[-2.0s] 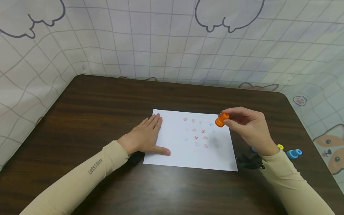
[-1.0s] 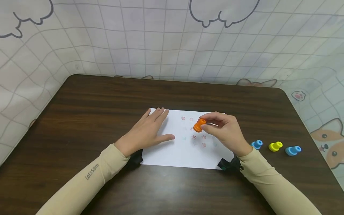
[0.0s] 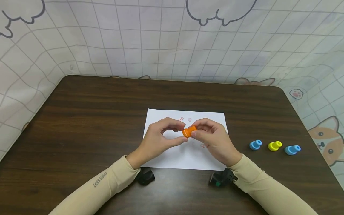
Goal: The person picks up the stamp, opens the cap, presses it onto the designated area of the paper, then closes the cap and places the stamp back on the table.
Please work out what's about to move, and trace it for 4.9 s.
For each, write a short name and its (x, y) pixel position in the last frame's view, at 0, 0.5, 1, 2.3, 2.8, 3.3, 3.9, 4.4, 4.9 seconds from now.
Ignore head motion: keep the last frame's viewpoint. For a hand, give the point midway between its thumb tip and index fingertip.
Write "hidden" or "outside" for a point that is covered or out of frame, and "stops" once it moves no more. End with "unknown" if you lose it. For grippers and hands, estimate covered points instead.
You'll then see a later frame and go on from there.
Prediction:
orange stamp: (191, 130) (190, 130) (190, 130) (191, 127) (188, 131) (186, 135) (185, 139) (185, 141) (184, 142)
orange stamp cap: (185, 134) (185, 133) (185, 133) (175, 123) (170, 120) (170, 120) (168, 122) stops
left hand: (185, 133) (183, 134) (183, 135) (175, 124) (170, 119) (169, 120) (169, 121) (169, 122) (169, 123)
right hand: (190, 129) (190, 128) (189, 128) (191, 124) (188, 129) (186, 133) (185, 138) (183, 140) (183, 141)

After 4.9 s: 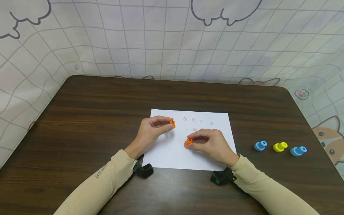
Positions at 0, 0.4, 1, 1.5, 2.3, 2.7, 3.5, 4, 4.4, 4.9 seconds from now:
orange stamp: (188, 143) (188, 144) (188, 144) (188, 144) (198, 129) (205, 124) (209, 121) stops
orange stamp cap: (173, 124) (173, 124) (173, 124) (173, 124) (173, 121) (181, 119) (200, 123) stops
left hand: (173, 124) (173, 123) (172, 124) (173, 124) (173, 121) (180, 120) (200, 123) stops
right hand: (187, 141) (187, 142) (186, 143) (186, 142) (198, 130) (204, 125) (209, 122) stops

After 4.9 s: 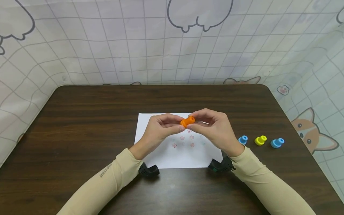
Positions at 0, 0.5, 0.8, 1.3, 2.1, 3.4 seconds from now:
orange stamp: (189, 121) (187, 122) (193, 120) (208, 121) (223, 126) (225, 136)
orange stamp cap: (184, 124) (182, 125) (188, 123) (203, 123) (219, 128) (223, 139)
left hand: (183, 124) (181, 126) (172, 122) (157, 126) unknown
right hand: (188, 122) (187, 123) (192, 121) (206, 122) (221, 127) (223, 137)

